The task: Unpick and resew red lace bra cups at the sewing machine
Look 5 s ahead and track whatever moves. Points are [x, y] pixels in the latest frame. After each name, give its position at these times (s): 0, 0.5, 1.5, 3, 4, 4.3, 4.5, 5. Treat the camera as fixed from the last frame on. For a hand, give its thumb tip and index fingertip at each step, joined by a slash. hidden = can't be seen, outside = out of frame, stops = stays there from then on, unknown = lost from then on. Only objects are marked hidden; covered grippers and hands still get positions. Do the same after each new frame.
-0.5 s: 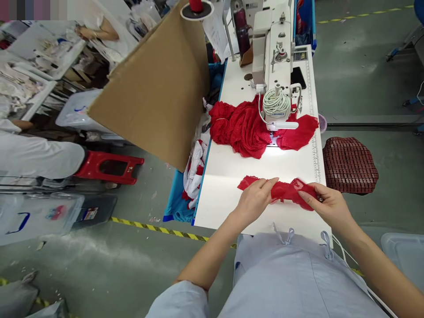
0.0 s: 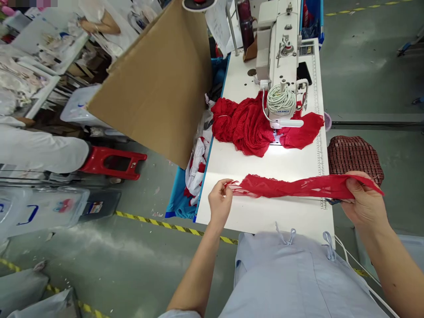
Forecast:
red lace bra cup piece: [298, 187] [275, 187] [278, 189] [287, 192] [289, 199] [292, 199] [295, 195] [297, 188]
wooden-handled awl with dark cord: hidden [316, 190] hidden [322, 198] [315, 197] [326, 194] [330, 196] [343, 205]
left hand: [229, 187]/[233, 182] [223, 201]/[225, 198] [275, 199]/[267, 207] [288, 193]/[284, 204] [292, 190]/[291, 197] [297, 185]/[297, 193] [300, 184]/[299, 192] [318, 197]/[315, 200]

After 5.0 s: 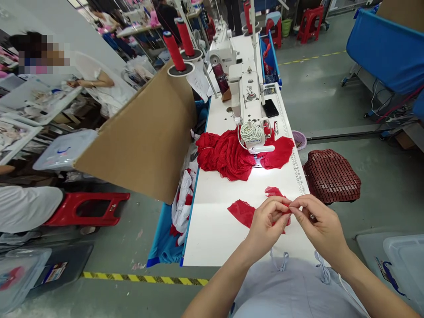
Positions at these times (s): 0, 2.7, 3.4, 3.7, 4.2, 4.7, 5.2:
red lace bra cup piece: [273, 208] [289, 232] [280, 229] [277, 221] [270, 225] stops
wooden-handled awl with dark cord: [311, 216] hidden hidden hidden hidden [298, 215] [300, 212]
right hand: [295, 205]/[291, 208] [291, 217]/[287, 215] [294, 215]/[288, 216] [297, 207]/[290, 205] [287, 203]/[282, 200] [286, 212]/[285, 214] [286, 208]/[284, 211]

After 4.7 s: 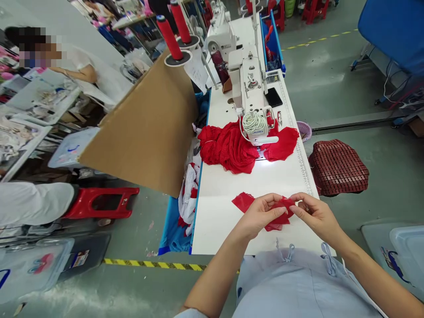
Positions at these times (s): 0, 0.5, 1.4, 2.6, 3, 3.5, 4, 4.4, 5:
red lace bra cup piece: [275, 216] [276, 215] [273, 216] [276, 211] [278, 209] [278, 207] [284, 205] [284, 206] [288, 202]
wooden-handled awl with dark cord: [303, 206] [305, 203] [301, 207] [303, 204] [308, 204] [300, 207] [318, 199] [318, 197] [318, 191]
left hand: [291, 209]/[287, 203] [286, 205]/[287, 211] [284, 205]/[279, 210] [281, 200]/[281, 203] [278, 201]/[284, 197] [282, 192]/[281, 195] [288, 189]/[288, 197] [302, 195]/[296, 198] [296, 189]/[286, 194]
right hand: [290, 204]/[289, 205] [290, 199]/[289, 202] [285, 199]/[287, 206] [286, 197]/[288, 203] [290, 198]/[291, 203] [283, 206]/[284, 203] [301, 192]/[301, 196] [302, 189]/[298, 186] [306, 185]/[303, 183]

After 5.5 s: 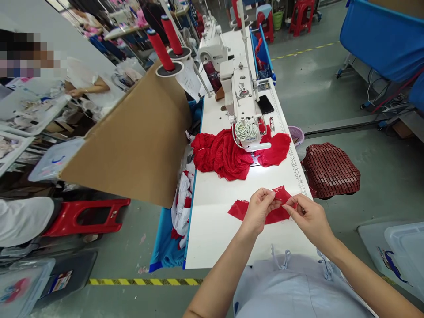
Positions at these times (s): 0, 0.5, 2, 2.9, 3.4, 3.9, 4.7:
red lace bra cup piece: [276, 208] [274, 209] [275, 216] [263, 216] [265, 213] [246, 211] [248, 207]
wooden-handled awl with dark cord: [301, 209] [311, 208] [311, 206] [354, 213] hidden hidden hidden
left hand: [279, 191]/[273, 197] [276, 190]/[271, 197] [287, 204]/[282, 207] [293, 227]/[290, 239] [248, 193]/[251, 200] [232, 186]/[233, 193] [231, 191]/[233, 198]
right hand: [284, 203]/[288, 211] [294, 200]/[295, 201] [293, 197]/[294, 205] [351, 194]/[364, 216] unknown

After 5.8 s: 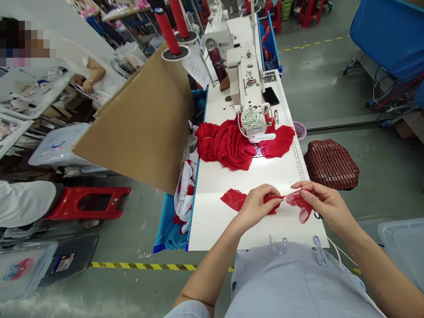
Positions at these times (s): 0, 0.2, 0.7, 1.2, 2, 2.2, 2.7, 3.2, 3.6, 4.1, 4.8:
red lace bra cup piece: [273, 203] [274, 203] [283, 203] [271, 202] [271, 200] [272, 200] [270, 198] [269, 197] [270, 196] [271, 198] [265, 198]
wooden-handled awl with dark cord: [316, 199] [318, 196] [317, 203] [307, 201] [302, 194] [301, 194] [302, 197] [300, 200] [301, 197] [297, 194] hidden
left hand: [282, 198]/[280, 201] [281, 196]/[280, 202] [286, 193]/[281, 207] [285, 202]/[282, 203] [285, 201]/[278, 208] [284, 199]/[279, 203] [279, 194]/[278, 199] [278, 193]/[277, 195] [278, 192]/[276, 193] [279, 200]/[282, 197] [258, 188]/[266, 189]
right hand: [300, 189]/[297, 197] [304, 187]/[301, 194] [293, 200]/[292, 200] [287, 198]/[288, 200] [283, 193]/[286, 199] [282, 192]/[285, 199] [284, 191]/[286, 196] [282, 195]/[287, 196] [283, 193]/[283, 193] [283, 190]/[284, 195] [275, 183]/[280, 190]

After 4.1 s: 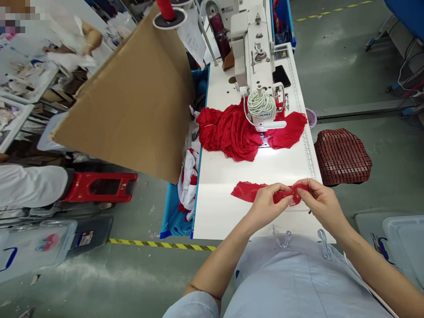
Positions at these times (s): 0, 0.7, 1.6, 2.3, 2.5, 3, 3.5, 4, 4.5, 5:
red lace bra cup piece: [280, 194] [273, 193] [267, 188] [270, 194] [269, 194] [270, 193] [271, 191] [272, 191] [271, 189] [268, 183]
wooden-handled awl with dark cord: [311, 192] hidden hidden hidden hidden hidden hidden hidden hidden [289, 166]
left hand: [288, 196]/[292, 193] [266, 182]/[273, 183] [258, 164]/[251, 173] [285, 185]/[278, 194] [285, 186]/[276, 194] [280, 186]/[275, 196] [273, 183]/[278, 185] [275, 181]/[276, 182] [272, 179]/[273, 183] [264, 176]/[266, 184]
right hand: [294, 187]/[294, 191] [285, 178]/[290, 185] [286, 172]/[292, 180] [284, 180]/[290, 188] [283, 178]/[287, 186] [281, 180]/[285, 188] [282, 178]/[284, 187] [288, 181]/[286, 182] [289, 179]/[288, 177] [294, 148]/[282, 147]

